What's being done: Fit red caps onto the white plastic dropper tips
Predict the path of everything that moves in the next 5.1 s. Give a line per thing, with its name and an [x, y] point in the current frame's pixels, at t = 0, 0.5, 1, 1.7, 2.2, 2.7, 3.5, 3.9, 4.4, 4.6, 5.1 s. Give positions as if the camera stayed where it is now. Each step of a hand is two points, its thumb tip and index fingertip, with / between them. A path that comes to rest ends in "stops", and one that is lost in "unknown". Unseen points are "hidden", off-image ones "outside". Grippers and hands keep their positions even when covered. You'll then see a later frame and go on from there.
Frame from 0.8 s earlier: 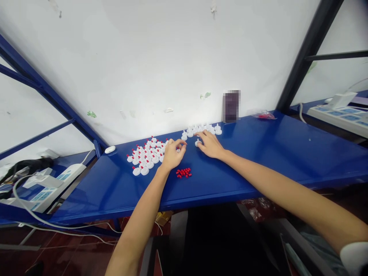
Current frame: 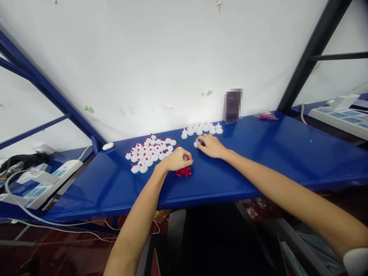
white plastic dropper tip: [196, 144] [196, 144] [196, 144] [196, 144] [196, 144] [196, 145] [190, 150] [190, 151] [191, 149] [191, 149] [192, 146]
small red cap: hidden hidden hidden [189, 166] [190, 163] [191, 152] [188, 143] [189, 144] [190, 143] [190, 143] [191, 139]
left hand: [191, 163]/[189, 166] [194, 168]/[189, 167] [194, 161]/[192, 163] [191, 167]/[190, 166] [193, 162]/[191, 162] [194, 154]/[192, 154] [189, 143]/[189, 146] [190, 143]/[191, 145] [190, 144]/[190, 145] [190, 143]/[189, 144] [186, 148]/[190, 137]
right hand: [198, 144]/[197, 143] [199, 145]/[197, 143] [199, 145]/[197, 143] [199, 145]/[197, 142] [199, 145]/[196, 142] [197, 148]/[195, 144] [190, 155]/[190, 153] [188, 156]/[190, 152] [188, 154]/[191, 150] [189, 153]/[191, 148] [190, 149]/[188, 137]

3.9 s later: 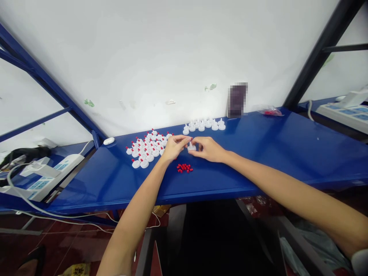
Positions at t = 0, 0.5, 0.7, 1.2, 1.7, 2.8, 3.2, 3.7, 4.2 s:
white plastic dropper tip: [191, 147] [192, 145] [193, 144] [194, 141] [193, 141] [182, 140] [173, 137] stops
small red cap: [190, 140] [191, 139] [191, 139] [193, 134] [192, 132] hidden hidden hidden hidden
left hand: [192, 139]/[193, 141] [192, 139]/[192, 141] [191, 139]/[191, 140] [188, 143]/[191, 133] [191, 144]/[192, 129] [183, 138]/[181, 140] [175, 135]/[174, 139] [176, 135]/[177, 135] [177, 141]/[177, 135]
right hand: [190, 152]/[192, 148] [190, 150]/[192, 146] [190, 149]/[192, 143] [192, 144]/[190, 133] [192, 143]/[190, 127] [193, 142]/[191, 138] [192, 151]/[191, 151] [188, 157]/[180, 156] [181, 160]/[177, 161]

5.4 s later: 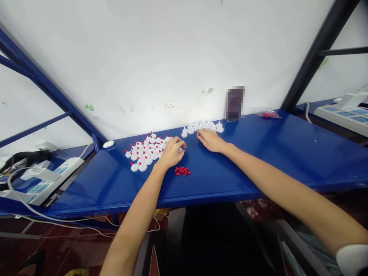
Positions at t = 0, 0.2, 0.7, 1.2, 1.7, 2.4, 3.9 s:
white plastic dropper tip: [200, 135] [198, 139] [199, 140] [198, 140] [199, 143] [198, 143] [188, 146]
left hand: [183, 151]/[186, 149] [181, 149]/[185, 147] [184, 147]/[186, 147] [186, 146]/[190, 145] [186, 149]/[191, 150] [186, 149]/[191, 149] [188, 151]/[193, 137]
right hand: [199, 137]/[198, 138] [197, 134]/[196, 135] [200, 130]/[200, 134] [196, 135]/[198, 137] [195, 138]/[196, 142] [195, 135]/[195, 141] [189, 149]/[192, 149]

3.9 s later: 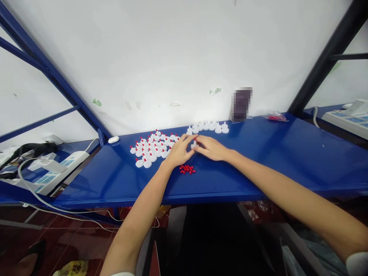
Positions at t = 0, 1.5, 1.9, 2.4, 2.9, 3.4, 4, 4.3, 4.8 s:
white plastic dropper tip: [218, 130] hidden hidden [200, 141] [197, 148] [194, 148] [196, 145] stops
left hand: [194, 149]/[199, 136] [193, 148]/[197, 141] [190, 147]/[197, 143] [192, 147]/[196, 148] [190, 143]/[194, 141] [182, 145]/[187, 145] [192, 144]/[193, 145] [196, 163]/[194, 162] [196, 163]/[194, 165]
right hand: [194, 147]/[197, 148] [208, 135]/[207, 131] [210, 136]/[208, 127] [201, 140]/[195, 137] [199, 144]/[193, 142] [196, 149]/[190, 145] stops

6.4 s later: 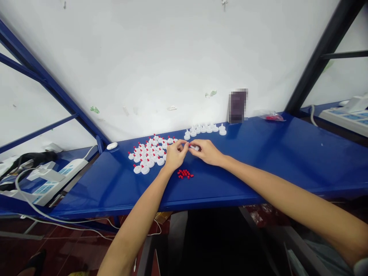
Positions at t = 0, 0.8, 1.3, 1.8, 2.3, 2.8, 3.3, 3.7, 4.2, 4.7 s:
white plastic dropper tip: [195, 148] [196, 146] [187, 146] [186, 147] [185, 144] [185, 148] [188, 151] [190, 153] [191, 152] [193, 154]
small red cap: [189, 145] [192, 143] [190, 140] [189, 143] [183, 138] hidden hidden hidden hidden hidden
left hand: [188, 144]/[189, 146] [191, 155]/[193, 141] [186, 148]/[191, 138] [184, 147]/[191, 140] [186, 145]/[184, 136] [189, 146]/[183, 148] [192, 150]/[184, 154] [194, 152]/[188, 156] [196, 150]/[191, 155] [196, 154]/[192, 157]

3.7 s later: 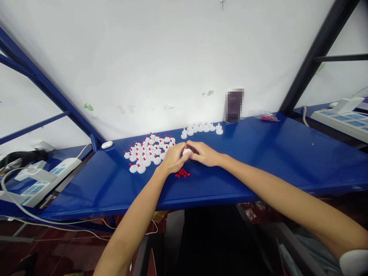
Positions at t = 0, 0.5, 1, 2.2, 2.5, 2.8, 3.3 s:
white plastic dropper tip: [187, 153] [188, 151] [190, 154] [192, 156] [189, 151] [190, 149] [178, 148]
left hand: [191, 151]/[185, 155] [193, 150]/[188, 154] [193, 153]/[189, 156] [192, 157]/[187, 158] [191, 154]/[186, 153] [185, 146]/[181, 154] [180, 148]/[177, 154]
right hand: [185, 154]/[189, 153] [188, 150]/[189, 153] [190, 154]/[187, 148] [190, 158]/[187, 150] [192, 150]/[190, 147] [192, 148]/[189, 144] [206, 137]/[210, 125]

